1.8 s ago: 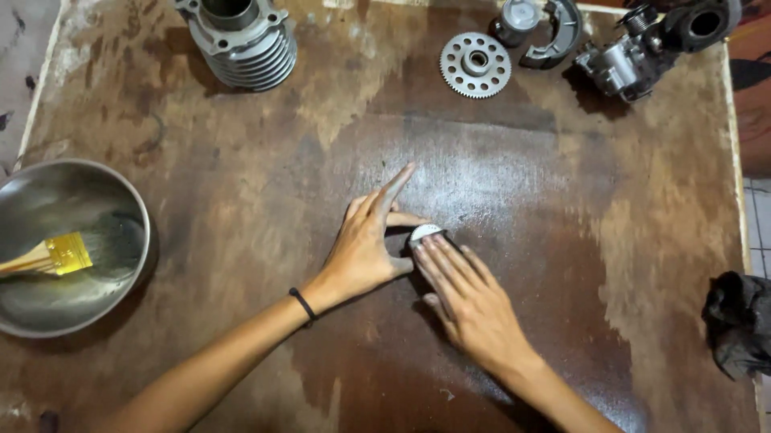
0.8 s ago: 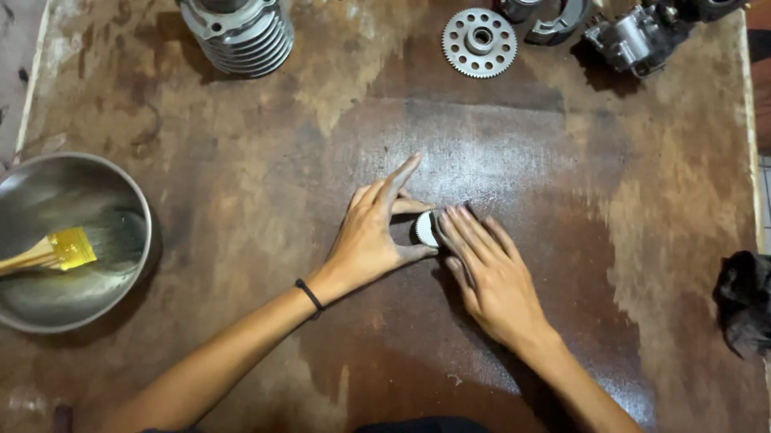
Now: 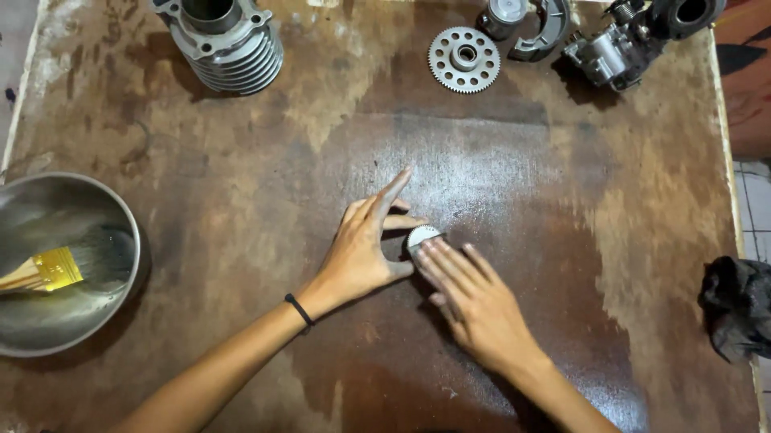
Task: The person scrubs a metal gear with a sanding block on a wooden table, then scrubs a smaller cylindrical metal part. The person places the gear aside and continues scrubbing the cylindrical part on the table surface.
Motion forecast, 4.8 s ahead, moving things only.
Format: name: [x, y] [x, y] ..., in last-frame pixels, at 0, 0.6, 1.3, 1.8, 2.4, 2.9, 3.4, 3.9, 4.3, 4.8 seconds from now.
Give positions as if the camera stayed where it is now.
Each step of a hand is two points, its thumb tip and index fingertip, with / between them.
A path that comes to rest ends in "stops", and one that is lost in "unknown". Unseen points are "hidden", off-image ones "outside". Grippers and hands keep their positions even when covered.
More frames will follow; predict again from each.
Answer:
grey sanding block: [441, 266] [448, 258] [442, 276] [441, 280] [437, 284] [438, 289] [440, 280] [437, 288] [452, 265] [446, 265]
left hand: [420, 266]/[406, 165] [425, 265]/[407, 166] [410, 263]/[437, 165] [404, 271]/[430, 170] [414, 273]/[433, 165] [414, 272]/[436, 169] [416, 279]/[437, 171] [414, 273]/[428, 163] [417, 277]/[433, 167] [415, 274]/[432, 169]
right hand: [430, 289]/[424, 246] [430, 276]/[425, 233] [417, 317]/[426, 242] [411, 334]/[423, 244] [407, 344]/[420, 252] [410, 346]/[422, 254] [407, 331]/[422, 246] [408, 345]/[420, 254] [419, 330]/[429, 244] [415, 330]/[424, 243]

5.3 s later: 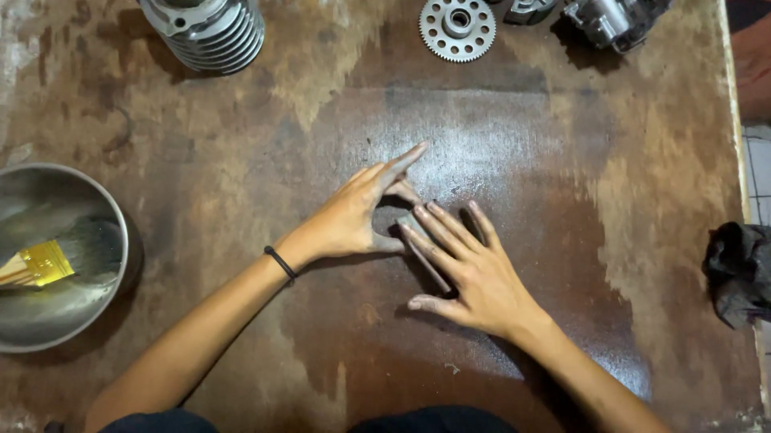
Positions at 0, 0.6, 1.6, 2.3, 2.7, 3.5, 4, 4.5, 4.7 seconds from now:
grey sanding block: [431, 249] [431, 244] [422, 265] [424, 263] [438, 256] [433, 269] [431, 265] [431, 265] [439, 256]
right hand: [405, 315]/[404, 230] [415, 286]/[411, 224] [442, 277]/[398, 254] [442, 284]/[399, 256] [457, 290]/[408, 261] [458, 291]/[411, 263] [453, 292]/[410, 263] [455, 290]/[408, 262] [456, 289]/[413, 258]

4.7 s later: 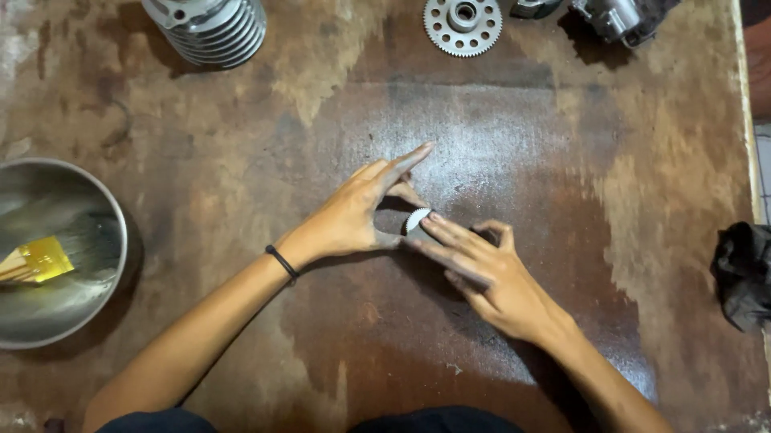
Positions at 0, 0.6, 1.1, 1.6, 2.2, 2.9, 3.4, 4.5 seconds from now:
grey sanding block: [438, 250] [418, 277] [424, 270] [424, 270] [421, 275] [434, 272] [434, 262] [436, 242]
left hand: [412, 248]/[426, 141] [409, 247]/[426, 139] [413, 245]/[428, 141] [411, 247]/[430, 140] [407, 246]/[426, 140] [405, 250]/[430, 144] [408, 249]/[431, 142] [409, 255]/[405, 161]
right hand: [456, 284]/[412, 252] [451, 293]/[405, 265] [445, 285]/[404, 258] [445, 286]/[404, 259] [441, 297]/[405, 265] [439, 296]/[411, 264] [439, 288]/[412, 254] [409, 285]/[421, 221]

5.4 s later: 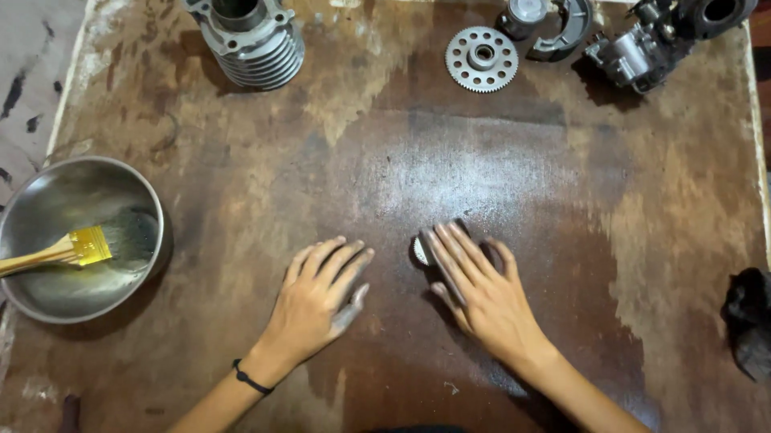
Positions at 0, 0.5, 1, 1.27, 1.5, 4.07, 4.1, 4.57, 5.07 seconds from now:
grey sanding block: [451, 256] [434, 263] [435, 243] [436, 247] [438, 255] [445, 254] stops
left hand: [362, 291]/[365, 255] [360, 286]/[362, 240] stops
right hand: [426, 290]/[426, 236] [419, 300]/[418, 242] [404, 282]/[415, 222] [405, 284]/[418, 221] [410, 294]/[424, 228] [420, 296]/[428, 238] [420, 294]/[428, 237] [423, 288]/[422, 237] [411, 298]/[427, 232]

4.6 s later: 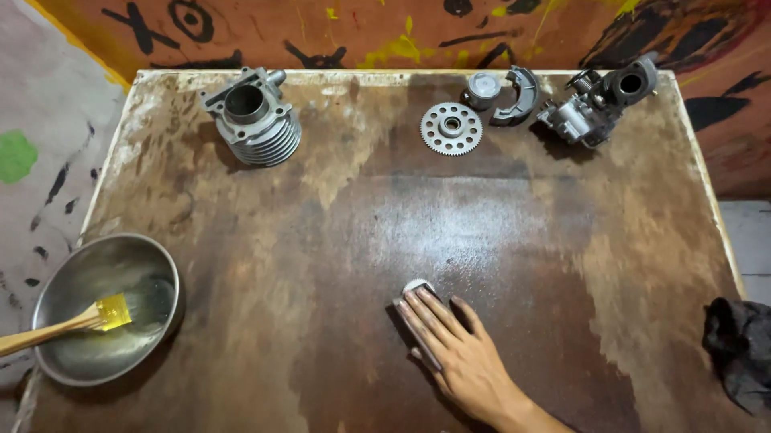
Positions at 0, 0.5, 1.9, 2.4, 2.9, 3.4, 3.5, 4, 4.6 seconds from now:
right hand: [408, 350]/[405, 300] [397, 361]/[410, 296] [409, 354]/[406, 306] [411, 353]/[405, 307] [415, 352]/[407, 304] [399, 360]/[404, 299] [399, 362]/[408, 298] [397, 373]/[408, 305] [397, 374]/[409, 301]

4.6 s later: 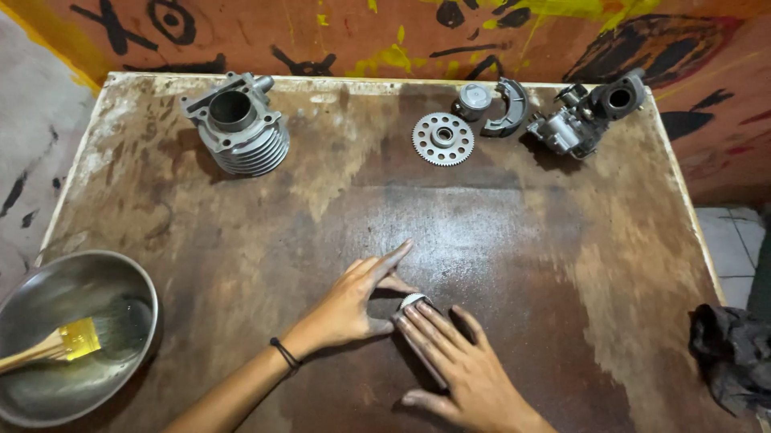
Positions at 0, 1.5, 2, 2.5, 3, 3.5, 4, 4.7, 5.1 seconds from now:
grey sanding block: [426, 337] [436, 326] [440, 319] [429, 333] [436, 322] [441, 324] [428, 334] [435, 333] [438, 327]
right hand: [405, 387]/[414, 309] [406, 394]/[413, 310] [409, 364]/[417, 298] [417, 361]/[410, 312] [424, 361]/[409, 316] [428, 353]/[418, 305] [424, 358]/[410, 312] [427, 360]/[410, 318] [435, 355]/[417, 311]

